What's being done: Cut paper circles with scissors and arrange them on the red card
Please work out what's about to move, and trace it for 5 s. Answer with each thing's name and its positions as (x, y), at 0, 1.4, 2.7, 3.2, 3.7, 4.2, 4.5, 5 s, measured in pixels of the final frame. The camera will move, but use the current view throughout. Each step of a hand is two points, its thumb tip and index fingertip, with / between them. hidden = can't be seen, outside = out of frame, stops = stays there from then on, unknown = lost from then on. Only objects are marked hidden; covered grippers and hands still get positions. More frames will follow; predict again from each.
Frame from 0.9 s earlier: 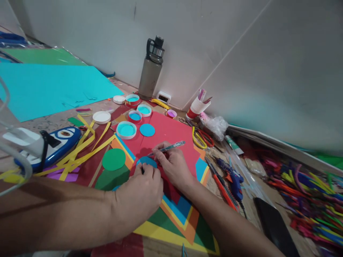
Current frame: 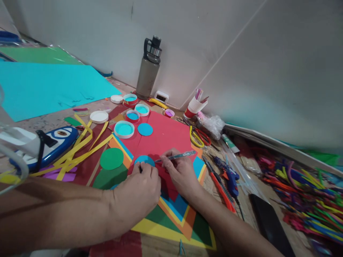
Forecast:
clear blue pen: (176, 156) (146, 141) (143, 138) (158, 139) (173, 147) (177, 161) (177, 175) (172, 194)
blue paper circle: (145, 164) (141, 165) (144, 165) (144, 164) (146, 167) (148, 170) (148, 170) (144, 169)
left hand: (152, 184)/(150, 177) (157, 198)/(152, 185) (162, 199)/(152, 181) (161, 192)/(150, 181) (143, 166)/(147, 170) (144, 161)/(145, 165) (144, 161)/(143, 167) (141, 160)/(140, 168)
right hand: (162, 155)/(162, 163) (137, 147)/(141, 155) (134, 144)/(144, 154) (147, 141)/(152, 152) (158, 148)/(159, 157) (163, 160)/(163, 165) (163, 171)/(161, 173) (156, 185)/(156, 186)

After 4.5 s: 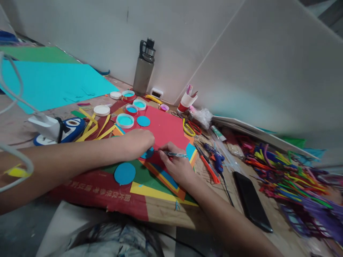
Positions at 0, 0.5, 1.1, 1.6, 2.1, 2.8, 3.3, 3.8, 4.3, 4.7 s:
clear blue pen: (171, 153) (168, 167) (152, 154) (144, 151) (146, 159) (163, 164) (172, 156) (188, 137) (182, 141) (184, 141)
blue paper circle: (147, 152) (144, 151) (140, 152) (132, 146) (137, 150) (145, 152) stops
left hand: (144, 144)/(143, 150) (141, 144)/(141, 150) (139, 144)/(143, 149) (138, 145)/(139, 150) (139, 147)/(143, 152) (140, 147)/(147, 150) (141, 146)/(147, 149) (143, 147)/(146, 149) (145, 147)/(145, 147) (144, 158)/(148, 147)
right hand: (160, 150)/(158, 153) (155, 160)/(154, 163) (137, 150)/(137, 153) (136, 150)/(135, 153) (133, 156)/(135, 161) (147, 161)/(148, 166) (159, 153)/(160, 160) (176, 130)/(176, 135) (171, 136)/(170, 140) (173, 135)/(173, 139)

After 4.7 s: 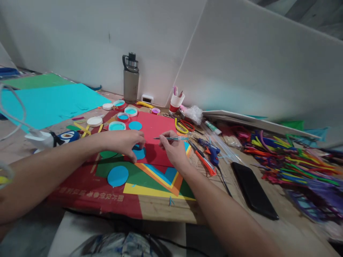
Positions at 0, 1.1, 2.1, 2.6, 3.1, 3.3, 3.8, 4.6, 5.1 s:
clear blue pen: (171, 138) (196, 134) (189, 138) (189, 138) (188, 138) (188, 138) (187, 139) (186, 139) (193, 137)
blue paper circle: (137, 153) (156, 150) (157, 154) (159, 155) stops
left hand: (137, 160)/(141, 150) (157, 157)/(160, 145) (154, 158)/(156, 148) (156, 161)/(159, 151) (157, 151)/(157, 151) (158, 158)/(160, 158) stops
right hand: (160, 135)/(161, 139) (183, 128)/(183, 132) (177, 134)/(177, 137) (177, 134)/(177, 137) (176, 134)/(177, 138) (176, 135)/(176, 138) (175, 135)/(175, 138) (174, 136)/(174, 139) (181, 132)/(181, 136)

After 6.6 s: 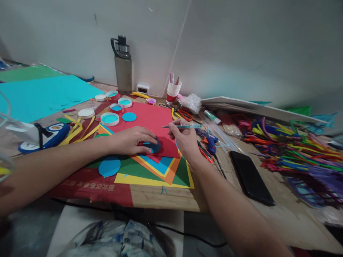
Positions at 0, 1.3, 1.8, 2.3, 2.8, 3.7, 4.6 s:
clear blue pen: (183, 126) (173, 133) (171, 134) (170, 136) (175, 140) (170, 150) (163, 150)
left hand: (151, 150)/(158, 146) (148, 151)/(155, 152) (148, 150)/(154, 151) (147, 150)/(155, 152) (148, 150)/(154, 151) (144, 147)/(155, 151) (145, 145)/(152, 148)
right hand: (169, 123)/(171, 127) (162, 133)/(165, 139) (161, 134)/(163, 139) (161, 136)/(165, 141) (164, 139)/(166, 144) (159, 148)/(161, 154) (148, 149)/(149, 154)

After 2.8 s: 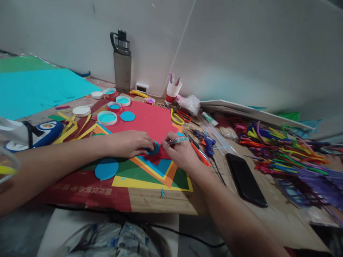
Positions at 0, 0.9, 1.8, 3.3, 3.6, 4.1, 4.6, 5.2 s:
clear blue pen: (175, 142) (171, 152) (163, 153) (183, 144) (175, 131) (157, 124) (153, 126) (158, 124)
right hand: (163, 141)/(166, 146) (159, 150)/(161, 157) (148, 151)/(148, 156) (168, 142)/(170, 148) (161, 131)/(164, 136) (147, 127)/(149, 132) (145, 131)/(147, 135) (151, 129)/(153, 133)

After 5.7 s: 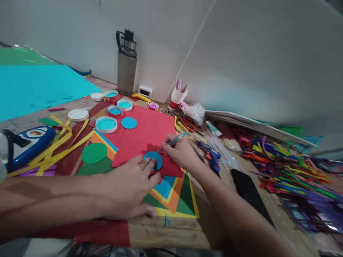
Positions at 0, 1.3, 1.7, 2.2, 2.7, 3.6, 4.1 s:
clear blue pen: (174, 141) (155, 140) (145, 141) (142, 148) (191, 151) (163, 164) (156, 160)
left hand: (156, 212)/(157, 179) (152, 242)/(154, 184) (154, 238)/(161, 182) (155, 239)/(157, 180) (154, 171)/(153, 168) (154, 149)/(150, 157) (158, 148)/(146, 158)
right hand: (163, 143)/(165, 149) (149, 144)/(151, 150) (143, 146)/(142, 150) (140, 152)/(140, 156) (175, 145)/(174, 148) (146, 161)/(146, 164) (143, 160)/(144, 163)

